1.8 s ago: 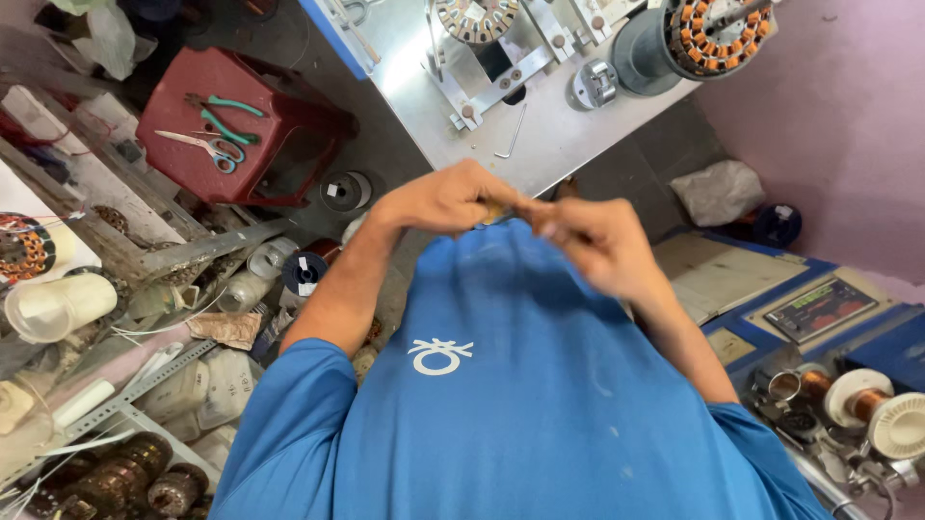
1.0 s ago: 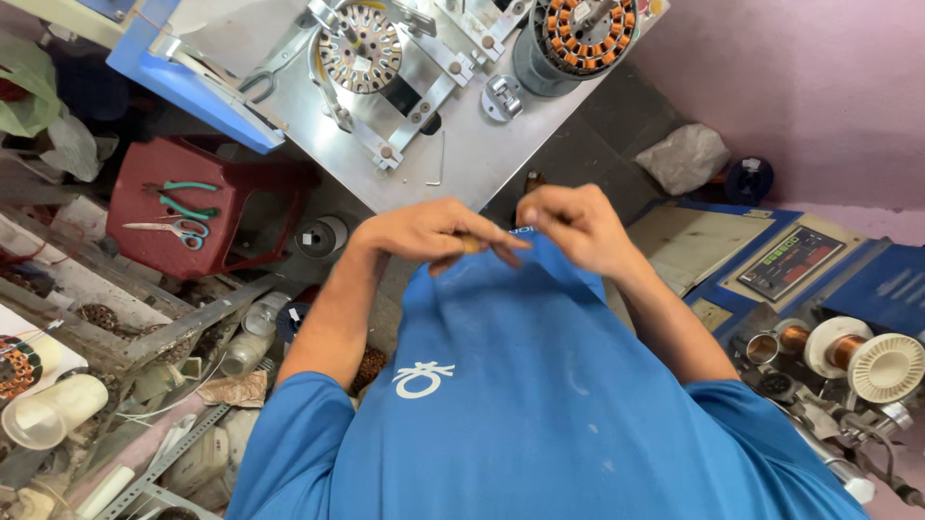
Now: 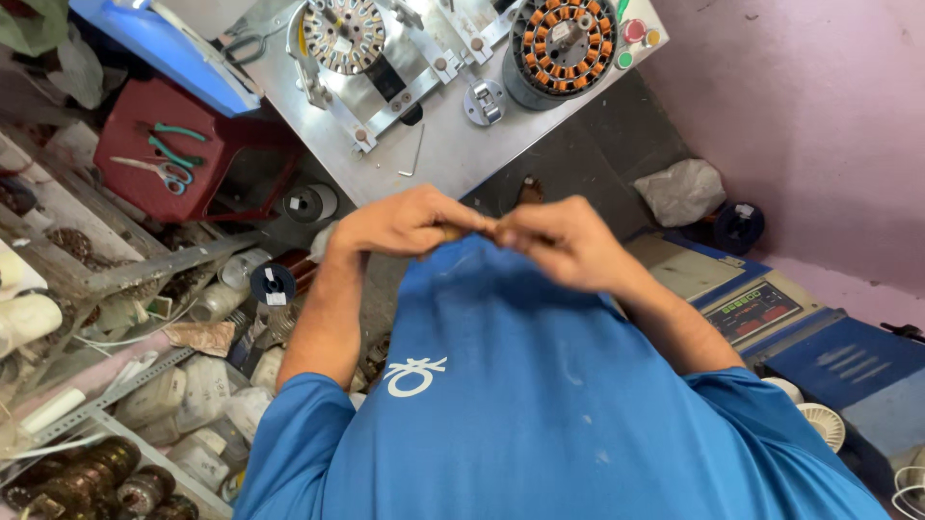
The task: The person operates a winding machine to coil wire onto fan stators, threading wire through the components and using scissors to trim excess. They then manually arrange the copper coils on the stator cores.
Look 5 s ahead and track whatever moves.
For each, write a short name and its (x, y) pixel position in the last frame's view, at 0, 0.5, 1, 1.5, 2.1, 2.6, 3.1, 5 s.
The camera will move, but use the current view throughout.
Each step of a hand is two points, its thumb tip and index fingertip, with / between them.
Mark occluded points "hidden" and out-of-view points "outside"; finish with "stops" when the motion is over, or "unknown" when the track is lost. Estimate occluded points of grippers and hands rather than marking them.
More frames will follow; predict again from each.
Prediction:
thin copper wire piece: (493, 228) (492, 218) (478, 215) (498, 220) (504, 216) (495, 206) (490, 183) hidden
left hand: (461, 237)/(503, 229) (455, 226)/(503, 203) (456, 215)/(495, 193) (456, 240)/(518, 224) (494, 220)/(505, 219) (487, 201)/(489, 172) (478, 193)/(477, 192) (419, 114)/(405, 128)
right hand: (501, 237)/(495, 236) (503, 240)/(499, 240) (498, 248)/(501, 251) (514, 224)/(504, 230) (504, 230)/(523, 208) (505, 205)/(503, 202) (491, 186)/(489, 170) unknown

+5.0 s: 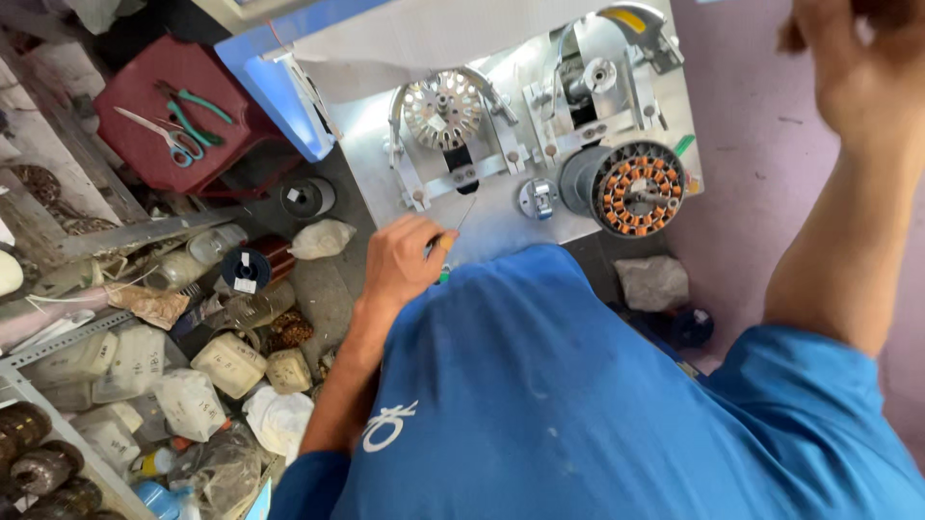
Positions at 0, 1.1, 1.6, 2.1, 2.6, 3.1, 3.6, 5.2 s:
left hand: (456, 233)/(440, 238) (467, 216)/(462, 218) unknown

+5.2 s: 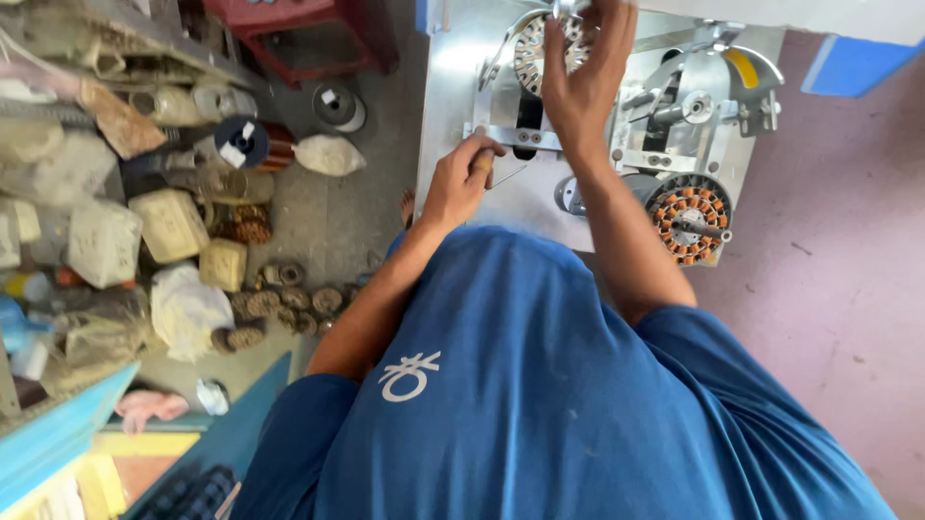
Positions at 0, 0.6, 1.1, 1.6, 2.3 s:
left hand: (488, 153)/(499, 156) (442, 215)/(434, 204) (453, 179)/(469, 162) (569, 144)/(573, 136) (511, 49)/(488, 22)
right hand: (553, 10)/outside (560, 109)/(543, 109) (563, 137)/(544, 136) (625, 102)/(608, 108) (714, 110)/(749, 95)

